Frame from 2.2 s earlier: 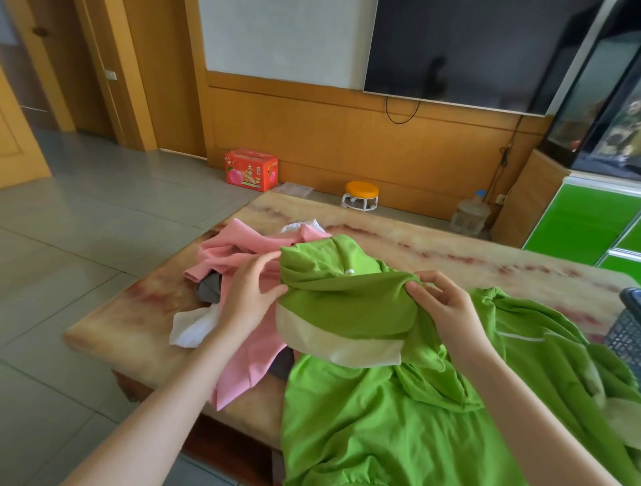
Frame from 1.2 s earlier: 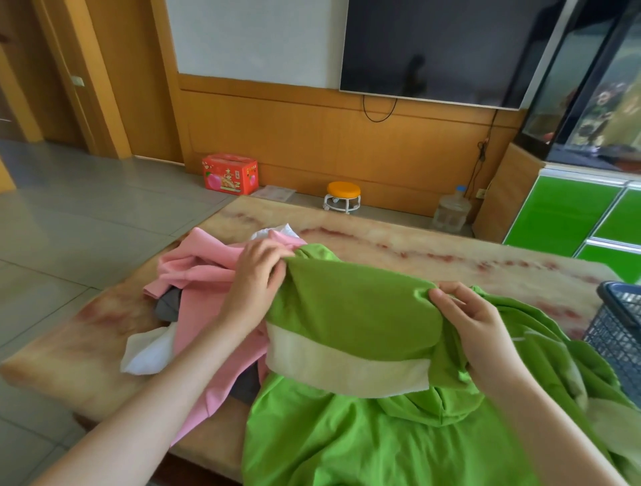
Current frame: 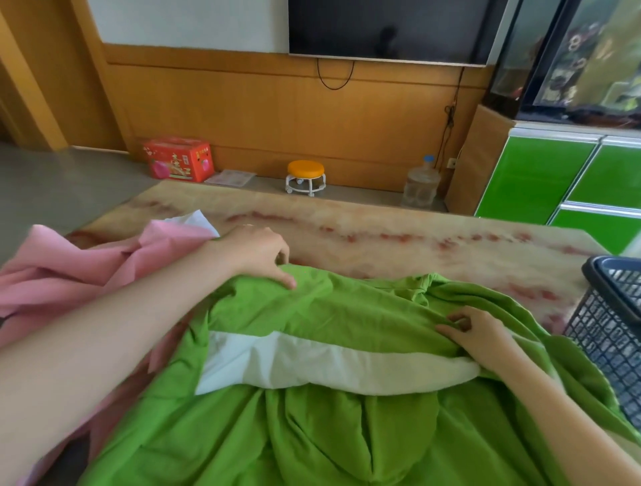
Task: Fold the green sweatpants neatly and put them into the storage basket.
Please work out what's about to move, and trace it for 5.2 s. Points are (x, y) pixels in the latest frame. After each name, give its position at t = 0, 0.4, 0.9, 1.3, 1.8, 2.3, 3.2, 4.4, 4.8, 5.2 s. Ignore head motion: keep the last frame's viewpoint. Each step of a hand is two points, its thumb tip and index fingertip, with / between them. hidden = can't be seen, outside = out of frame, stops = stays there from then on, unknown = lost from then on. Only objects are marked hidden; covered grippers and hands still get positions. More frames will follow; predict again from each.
green garment with white stripes: (356, 401) (354, 397) (339, 401) (313, 393) (294, 390) (282, 387) (268, 378) (278, 390) (343, 395) (346, 404)
left hand: (301, 278)/(288, 264) (276, 238)/(273, 241) (207, 260)/(203, 266) (206, 361)/(191, 324) (183, 376)/(163, 309) (111, 357)/(117, 349) (120, 315)/(130, 307) (148, 305)/(154, 289) (274, 293)/(268, 258) (286, 297)/(274, 258)
right hand: (433, 326)/(446, 318) (443, 321)/(447, 314) (305, 271)/(307, 261) (204, 237)/(220, 246) (227, 202)/(235, 222) (229, 202)/(230, 222) (211, 219)/(196, 207) (280, 230)/(282, 223) (410, 318)/(423, 316) (435, 321)/(446, 314)

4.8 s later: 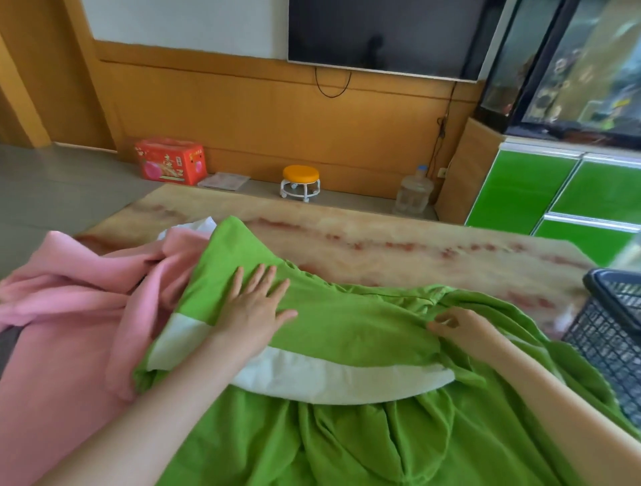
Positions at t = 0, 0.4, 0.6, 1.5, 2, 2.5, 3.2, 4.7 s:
green garment with white stripes: (366, 401) (371, 410) (373, 412) (367, 441) (358, 472) outside (351, 468) (351, 430)
left hand: (300, 302)/(290, 267) (314, 306)/(296, 267) (383, 350)/(371, 299) (397, 446)/(393, 394) outside/(503, 450) outside/(575, 466) (451, 441)/(466, 421) (275, 281)/(269, 278)
right hand: (425, 326)/(435, 324) (450, 329)/(459, 322) (410, 365)/(415, 320) (422, 465)/(404, 398) outside outside outside (483, 354)/(488, 324)

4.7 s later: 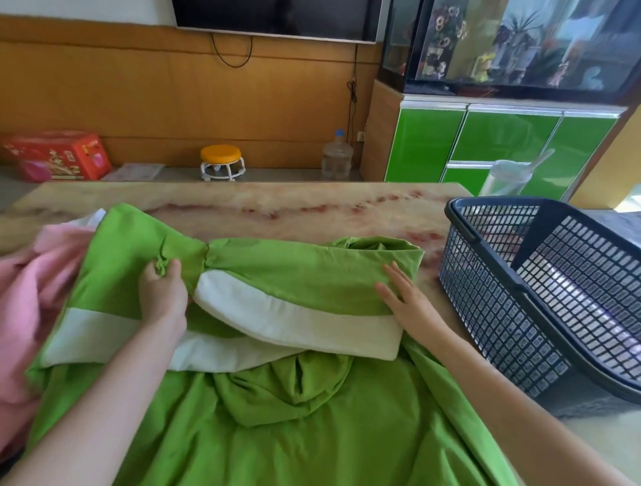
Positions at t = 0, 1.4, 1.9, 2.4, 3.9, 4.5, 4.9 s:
green garment with white stripes: (270, 376) (284, 377) (281, 377) (286, 365) (281, 364) (276, 365) (280, 369)
left hand: (175, 260)/(170, 259) (381, 358)/(397, 323) (389, 336)/(391, 320) (391, 262)/(389, 253) (319, 280)/(311, 251) (265, 272)/(265, 256) (306, 313)/(299, 280)
right hand: (373, 285)/(379, 261) (452, 320)/(451, 327) (428, 331)/(428, 317) (448, 333)/(449, 325) (398, 314)/(396, 305) (355, 319)/(361, 286) (347, 329)/(353, 294)

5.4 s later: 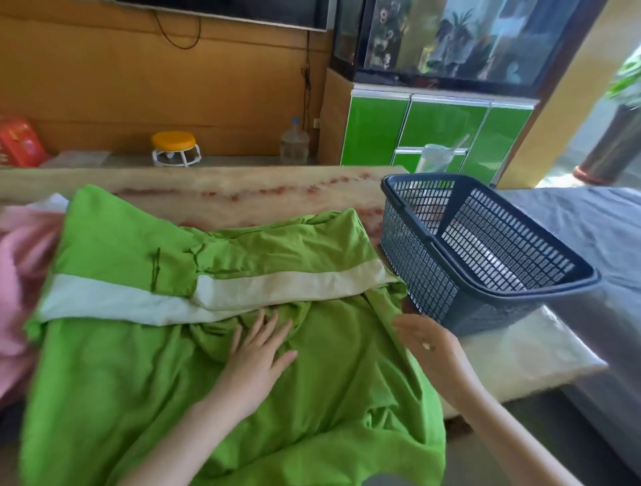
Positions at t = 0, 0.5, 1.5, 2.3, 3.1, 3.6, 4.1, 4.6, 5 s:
green garment with white stripes: (230, 346) (231, 368) (248, 382) (255, 377) (252, 374) (251, 373) (252, 355) (264, 366) (264, 366)
left hand: (297, 350)/(293, 310) (386, 421)/(375, 378) (416, 474)/(438, 458) (446, 464)/(416, 477) (419, 421)/(384, 353) (398, 390)/(368, 338) (376, 389)/(357, 360) (264, 371)/(263, 342) (22, 418)/(16, 418)
right hand: (398, 333)/(386, 325) (425, 403)/(441, 402) (463, 419)/(443, 436) (488, 415)/(501, 423) (461, 353)/(463, 356) (447, 357)/(441, 351) (398, 274)/(393, 265) (295, 298)/(291, 284) (136, 333)/(134, 312)

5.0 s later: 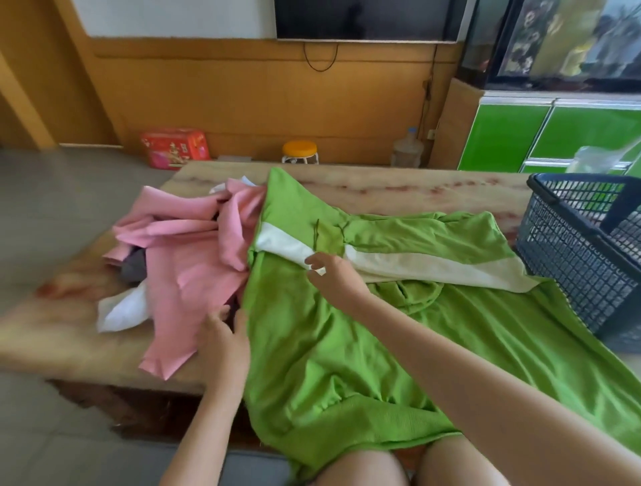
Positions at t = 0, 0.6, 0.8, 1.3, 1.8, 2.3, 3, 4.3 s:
green garment with white stripes: (396, 321) (388, 315) (383, 311) (380, 307) (417, 313) (441, 322) (443, 320) (425, 301)
left hand: (240, 310)/(234, 311) (256, 307)/(261, 315) (219, 305)/(214, 308) (255, 301)/(251, 306) (398, 289)/(390, 255) (455, 323)/(444, 294) (419, 273)/(418, 275) (353, 234)/(341, 231)
right hand: (310, 270)/(306, 257) (244, 238)/(266, 235) (267, 229)/(270, 235) (261, 213)/(282, 204) (388, 214)/(382, 193) (434, 237)/(425, 217) (421, 244)/(425, 228) (344, 196)/(351, 196)

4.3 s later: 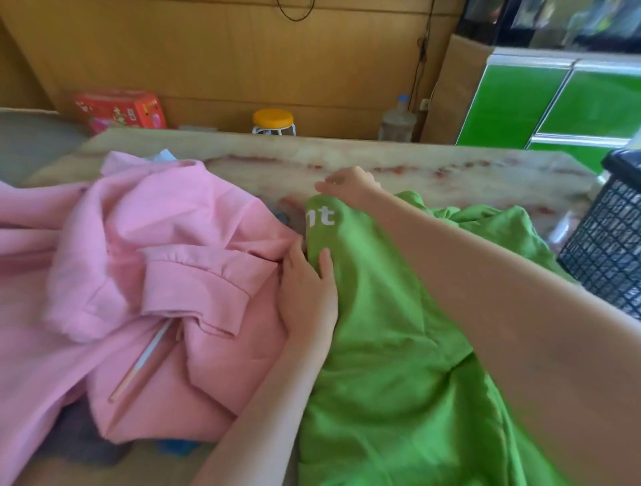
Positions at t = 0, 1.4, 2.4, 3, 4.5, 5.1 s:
green garment with white stripes: (431, 341) (490, 405) outside outside outside outside
left hand: (323, 247)/(306, 239) (337, 327)/(323, 281) outside outside outside outside
right hand: (313, 182)/(325, 181) (449, 368)/(473, 322) outside outside outside outside

